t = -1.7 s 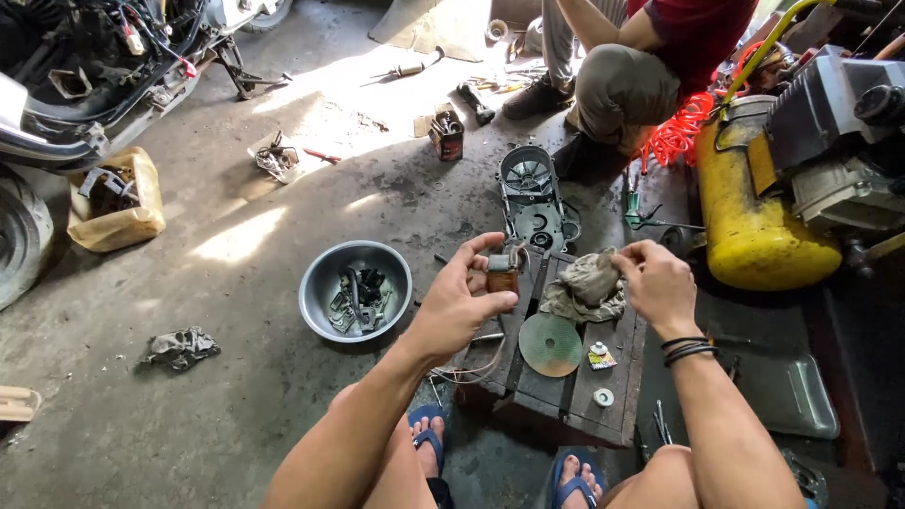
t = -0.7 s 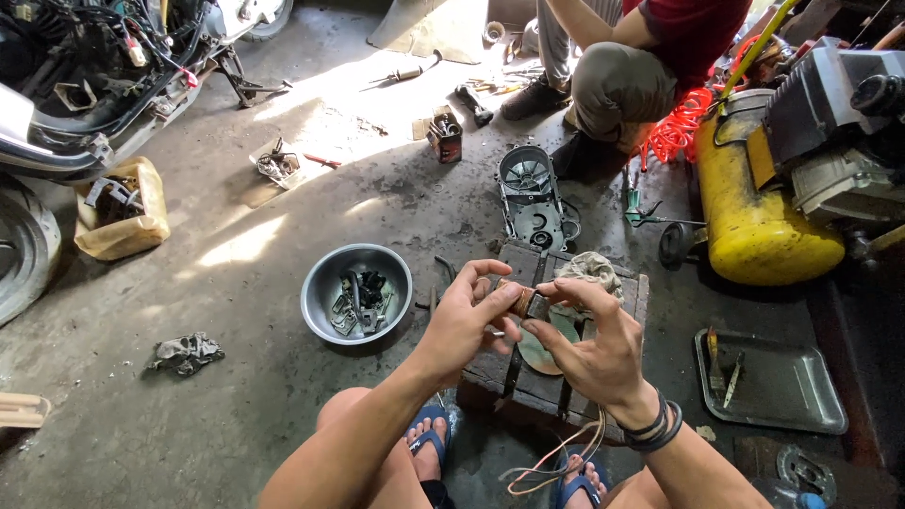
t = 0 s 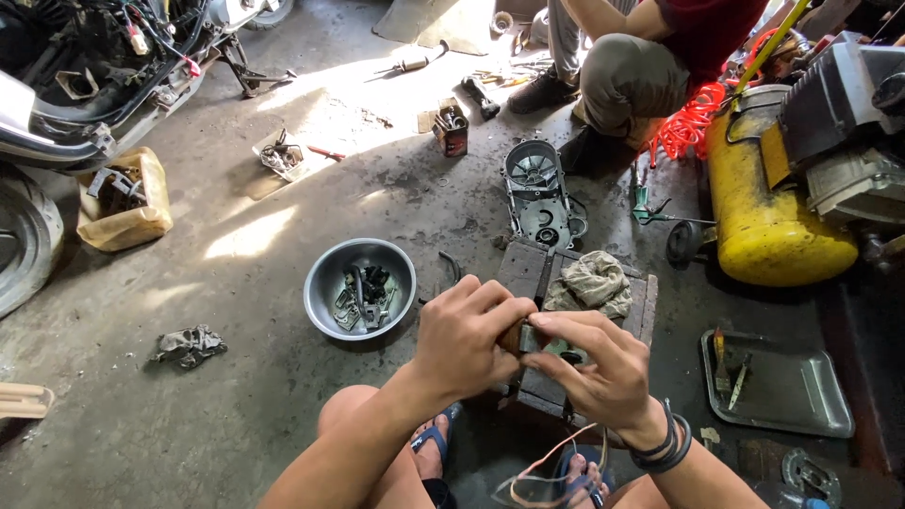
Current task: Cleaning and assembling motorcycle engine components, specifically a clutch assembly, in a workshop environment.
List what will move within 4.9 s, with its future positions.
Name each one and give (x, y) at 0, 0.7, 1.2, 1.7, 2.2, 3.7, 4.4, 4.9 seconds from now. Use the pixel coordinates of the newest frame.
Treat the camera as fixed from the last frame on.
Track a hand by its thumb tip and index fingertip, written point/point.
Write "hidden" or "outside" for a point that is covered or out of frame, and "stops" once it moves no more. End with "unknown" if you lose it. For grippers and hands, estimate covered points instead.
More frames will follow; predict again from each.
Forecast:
copper coil with wires: (520, 338) (517, 346) (519, 339) (523, 347) (516, 337) (538, 360) stops
left hand: (519, 336)/(530, 310) (544, 344)/(518, 326) (520, 325)/(535, 301) (560, 353)/(519, 327) (551, 347)/(517, 319) (538, 372)/(535, 342) stops
right hand: (526, 359)/(543, 322) (534, 369)/(532, 336) (599, 353)/(596, 325) (618, 338)/(619, 309) (631, 294)/(633, 279) (603, 367)/(603, 343) (605, 368)/(613, 350) (607, 371)/(611, 348)

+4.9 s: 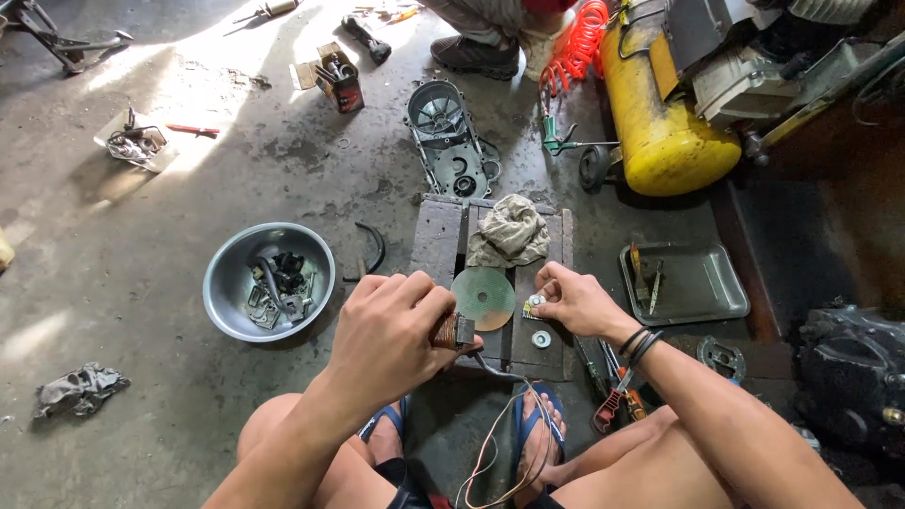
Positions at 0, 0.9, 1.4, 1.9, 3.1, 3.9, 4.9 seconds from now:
copper coil with wires: (454, 332) (454, 334) (455, 333) (454, 334) (461, 326) (477, 323) (476, 330)
left hand: (463, 343)/(449, 312) (472, 350)/(448, 315) (474, 353)/(448, 316) (470, 355)/(448, 317) (476, 346)/(453, 313) (488, 344)/(468, 311) (485, 319)/(460, 313)
right hand: (537, 313)/(538, 290) (537, 311)/(537, 292) (536, 308)/(534, 293) (535, 303)/(534, 289) (559, 267)/(563, 232) (590, 277)/(605, 240) (517, 343)/(500, 314)

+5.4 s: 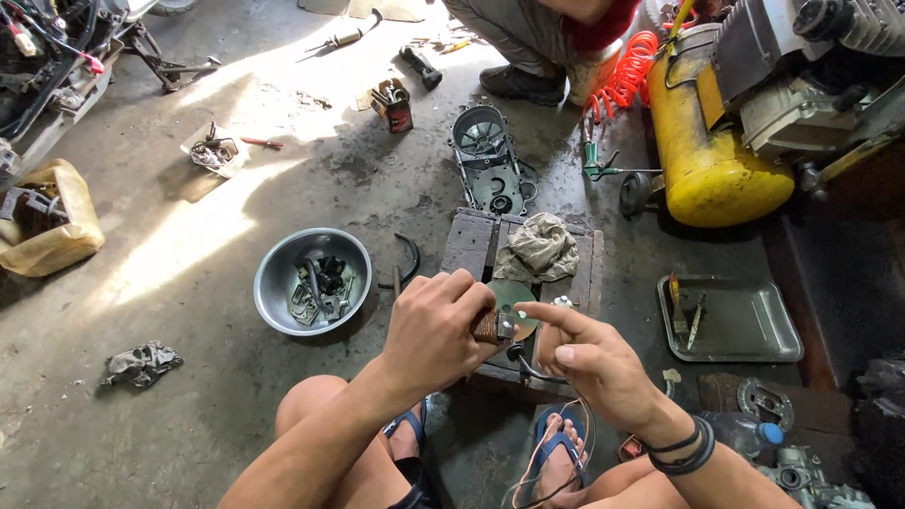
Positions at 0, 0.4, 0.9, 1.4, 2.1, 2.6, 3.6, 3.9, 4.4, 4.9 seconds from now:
copper coil with wires: (495, 327) (494, 325) (494, 327) (493, 326) (464, 332) (466, 332) (466, 338) (466, 342) stops
left hand: (520, 330)/(484, 310) (516, 326)/(483, 306) (485, 323)/(479, 309) (483, 312)/(478, 305) (462, 315)/(450, 316) (464, 314)/(452, 316) (474, 318)/(454, 321) (476, 322)/(456, 324) (465, 327)/(448, 328) (464, 319)/(444, 324)
right hand: (558, 351)/(520, 308) (538, 359)/(512, 306) (533, 363)/(510, 313) (576, 347)/(545, 291) (478, 374)/(480, 307) (482, 373)/(481, 319) (499, 397)/(479, 346) (503, 405)/(483, 356) (493, 406)/(471, 363) (498, 370)/(495, 329)

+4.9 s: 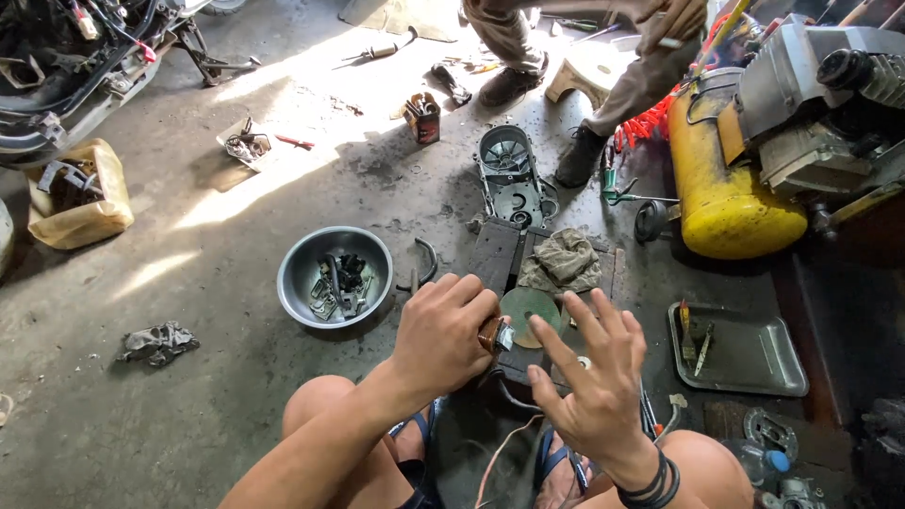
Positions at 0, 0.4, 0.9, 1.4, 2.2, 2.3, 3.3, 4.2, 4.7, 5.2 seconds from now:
copper coil with wires: (496, 335) (499, 337) (505, 341) (506, 342) (504, 341) (507, 342) (500, 340) (501, 356) (498, 385) (497, 382)
left hand: (502, 314)/(483, 317) (497, 315)/(488, 318) (504, 329)/(493, 322) (509, 323)/(495, 323) (513, 323)/(495, 323) (513, 322)/(496, 323) (498, 320)/(489, 321) (501, 342)/(493, 338) (507, 364)/(486, 371) (506, 362)/(487, 364)
right hand: (531, 366)/(533, 325) (521, 391)/(507, 344) (536, 381)/(522, 331) (541, 371)/(525, 334) (539, 375)/(517, 345) (544, 372)/(524, 336) (537, 375)/(514, 350) (538, 393)/(516, 362) (530, 422)/(511, 392) (533, 409)/(510, 383)

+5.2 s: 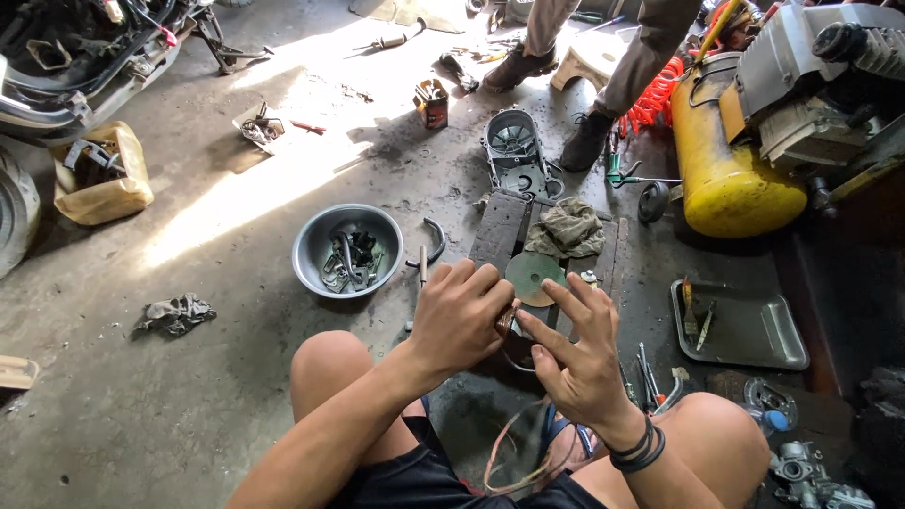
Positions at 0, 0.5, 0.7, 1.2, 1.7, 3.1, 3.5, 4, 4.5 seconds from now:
right hand: (540, 345)/(518, 319) (538, 345)/(517, 318) (533, 352)/(513, 326) (528, 349)/(509, 329) (529, 346)/(510, 328) (531, 346)/(514, 323) (532, 345)/(516, 324) (529, 349)/(515, 326) (526, 354)/(510, 336)

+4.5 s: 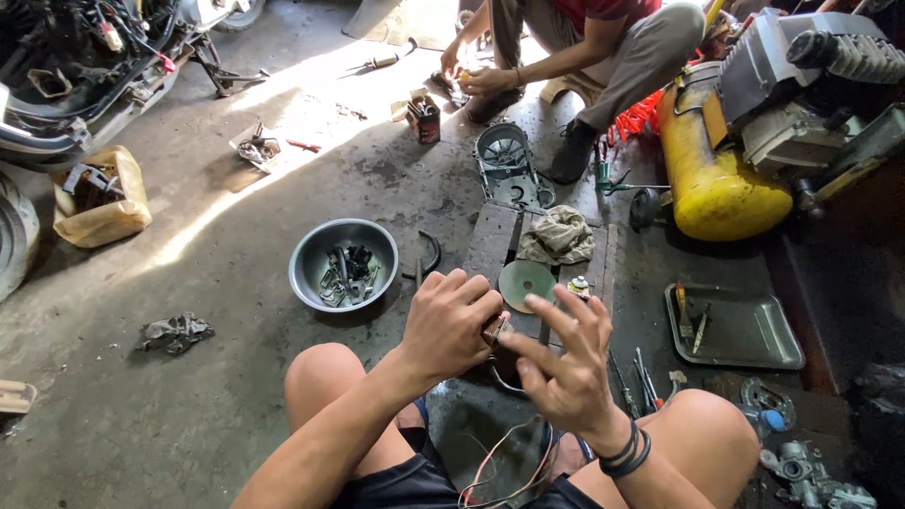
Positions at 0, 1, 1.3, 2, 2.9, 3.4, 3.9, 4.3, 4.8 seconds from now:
right hand: (519, 358)/(502, 341) (527, 361)/(505, 346) (532, 352)/(513, 334) (536, 356)/(513, 345) (537, 352)/(514, 338) (525, 365)/(504, 337) (529, 359)/(508, 331) (525, 370)/(504, 340) (521, 368)/(506, 338)

